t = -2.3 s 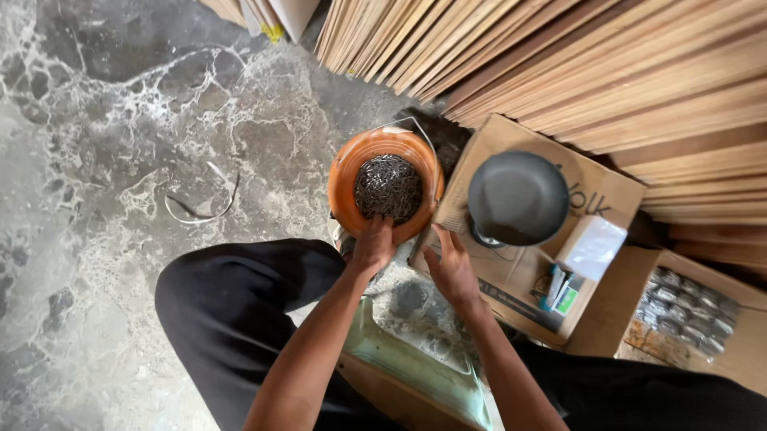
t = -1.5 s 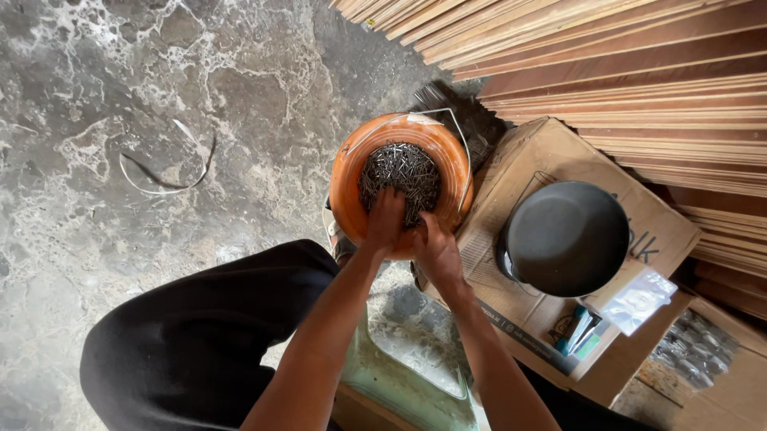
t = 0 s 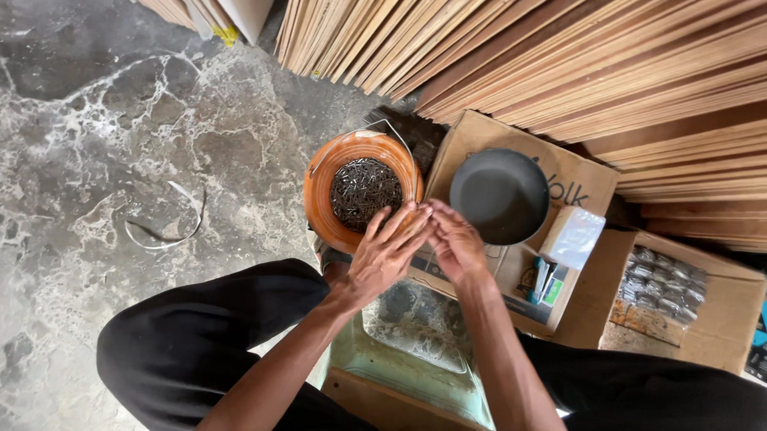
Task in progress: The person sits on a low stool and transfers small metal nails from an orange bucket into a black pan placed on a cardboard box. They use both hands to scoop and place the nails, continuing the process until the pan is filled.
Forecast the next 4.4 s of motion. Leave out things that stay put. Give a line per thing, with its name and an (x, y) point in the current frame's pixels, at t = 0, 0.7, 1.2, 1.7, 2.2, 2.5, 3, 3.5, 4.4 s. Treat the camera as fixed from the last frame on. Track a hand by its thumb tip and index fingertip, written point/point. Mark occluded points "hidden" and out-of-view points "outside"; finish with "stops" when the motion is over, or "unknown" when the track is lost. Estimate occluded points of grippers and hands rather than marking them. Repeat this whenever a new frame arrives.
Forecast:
small metal nail: hidden (482, 203) hidden hidden hidden hidden (498, 202) (507, 179) (484, 222)
left hand: (415, 239)/(433, 223) (368, 216)/(370, 201) (371, 212)/(371, 196) (446, 200)/(455, 187) (467, 213)/(477, 202) (453, 219)/(465, 208) (458, 223)/(472, 209) (459, 220)/(472, 207) (482, 222)/(484, 220)
right hand: (437, 214)/(434, 202) (513, 214)/(524, 200) (487, 223)/(490, 216) (470, 213)/(480, 208) (479, 205)/(490, 205) (468, 213)/(477, 205) (489, 205)/(490, 201) (509, 185)/(508, 174) (483, 231)/(482, 221)

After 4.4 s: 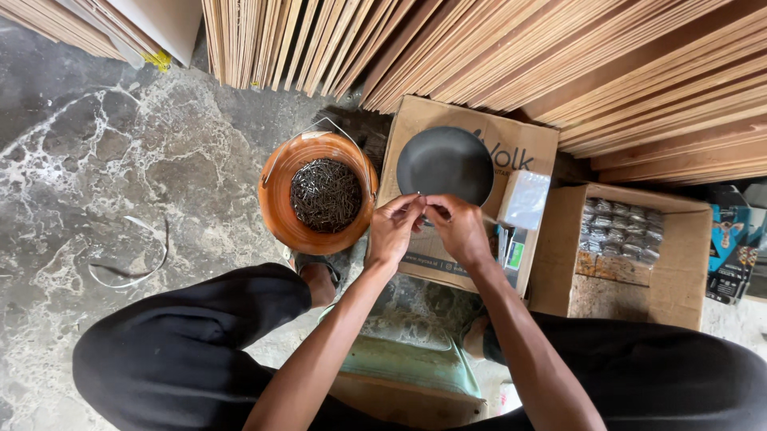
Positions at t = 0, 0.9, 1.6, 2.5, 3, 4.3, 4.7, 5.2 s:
small metal nail: (424, 201) hidden hidden (458, 184) (420, 176) stops
small metal nail: hidden hidden hidden hidden hidden (411, 182) (434, 183) (434, 183)
left hand: (423, 201)/(426, 200) (407, 204)/(409, 203) (412, 216)/(414, 214) (356, 208)/(356, 203) (342, 215)/(337, 200) (393, 191)/(395, 171) (332, 219)/(333, 203) (337, 219)/(333, 214)
right hand: (427, 211)/(425, 201) (426, 238)/(430, 222) (424, 251)/(417, 242) (453, 182)/(455, 182) (435, 194)/(438, 183) (416, 181)/(413, 178) (432, 195)/(439, 176) (388, 217)/(384, 206)

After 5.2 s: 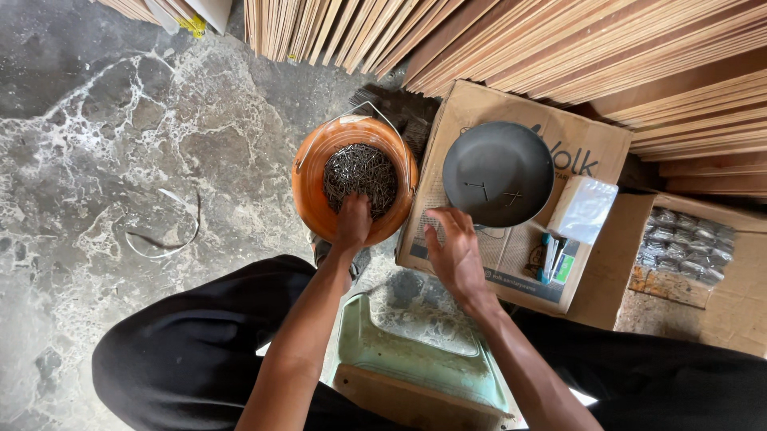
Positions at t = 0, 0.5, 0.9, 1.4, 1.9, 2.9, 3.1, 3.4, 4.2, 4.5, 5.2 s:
small metal nail: hidden hidden (486, 187) (493, 170) (501, 153) stops
left hand: (369, 211)/(365, 205) (407, 210)/(406, 182) (457, 216)/(471, 198) (367, 211)/(370, 197) (369, 216)/(370, 203) (472, 217)/(475, 208) (421, 189)/(422, 182) (366, 207)/(362, 187) (420, 193)/(419, 181) (461, 196)/(459, 186) (378, 200)/(374, 188)
right hand: (432, 227)/(427, 214) (430, 226)/(426, 215) (482, 192)/(474, 191) (459, 212)/(464, 194) (436, 237)/(430, 220) (480, 201)/(462, 204) (493, 197)/(480, 200) (468, 222)/(475, 199) (447, 220)/(438, 209) (490, 198)/(473, 197) (430, 238)/(424, 220)

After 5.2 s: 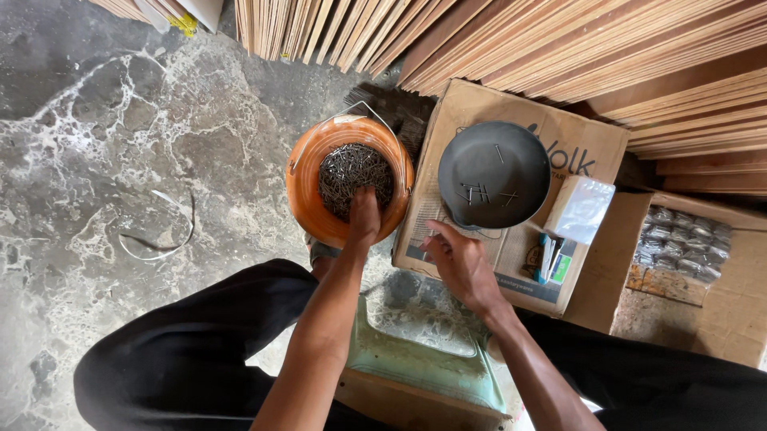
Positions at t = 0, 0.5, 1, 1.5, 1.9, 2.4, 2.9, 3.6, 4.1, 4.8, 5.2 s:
small metal nail: hidden hidden hidden hidden (477, 205) (469, 191) (462, 179) stops
left hand: (376, 201)/(372, 188) (373, 215)/(370, 203) (372, 202)/(372, 200) (387, 188)/(380, 193) (464, 223)/(472, 211) (366, 205)/(367, 185) (368, 211)/(371, 197) (464, 224)/(478, 214) (365, 212)/(364, 193) (367, 213)/(370, 198) (370, 207)/(367, 202)
right hand: (428, 243)/(423, 225) (435, 242)/(429, 222) (438, 247)/(431, 223) (432, 248)/(427, 225) (479, 209)/(462, 210) (469, 217)/(466, 204) (442, 227)/(440, 213) (482, 209)/(467, 203) (497, 206)/(500, 195) (470, 262)/(467, 259) (491, 209)/(500, 191)

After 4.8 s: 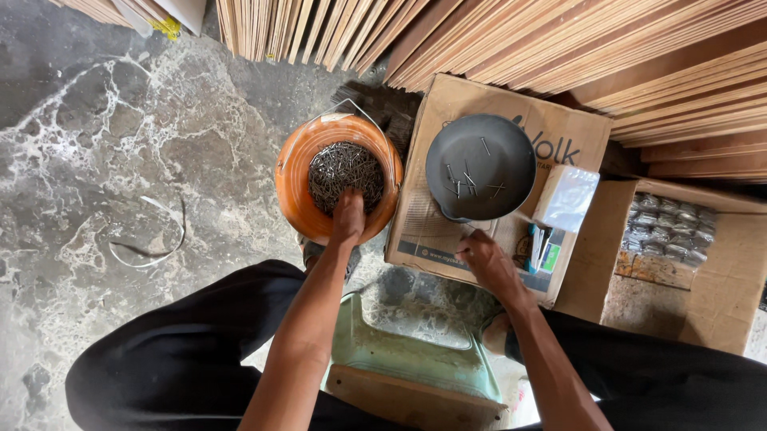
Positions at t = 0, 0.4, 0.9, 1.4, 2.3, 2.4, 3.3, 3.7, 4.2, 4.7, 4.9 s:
left hand: (358, 211)/(360, 196) (360, 204)/(358, 200) (354, 183)/(357, 181) (458, 215)/(461, 205) (363, 213)/(366, 202) (360, 215)/(362, 202) (361, 213)/(364, 201) (362, 218)/(364, 208) (443, 205)/(450, 200) (367, 176)/(370, 162) (353, 204)/(357, 196)
right hand: (461, 254)/(458, 251) (478, 200)/(486, 181) (461, 211)/(465, 188) (466, 193)/(450, 193) (452, 216)/(454, 193) (448, 217)/(450, 197) (447, 222)/(447, 201) (441, 220)/(442, 200) (447, 198)/(436, 192) (490, 196)/(485, 185) (482, 206)/(494, 185)

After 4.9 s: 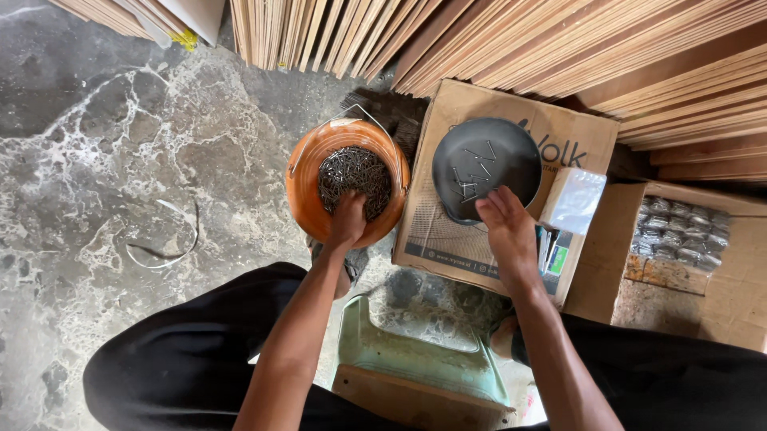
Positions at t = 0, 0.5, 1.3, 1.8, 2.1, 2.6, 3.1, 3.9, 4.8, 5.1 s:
left hand: (362, 207)/(365, 200) (364, 218)/(367, 204) (398, 187)/(402, 179) (465, 204)/(478, 197) (370, 193)/(374, 184) (369, 220)/(375, 204) (368, 214)/(372, 198) (447, 218)/(466, 207) (381, 213)/(377, 199) (377, 221)/(373, 206)
right hand: (488, 208)/(501, 188) (456, 225)/(464, 197) (454, 221)/(456, 200) (511, 187)/(476, 196) (521, 180)/(507, 177) (487, 188)/(474, 181) (471, 197)/(458, 195) (462, 202)/(444, 196) (471, 205)/(476, 189) (458, 214)/(457, 195)

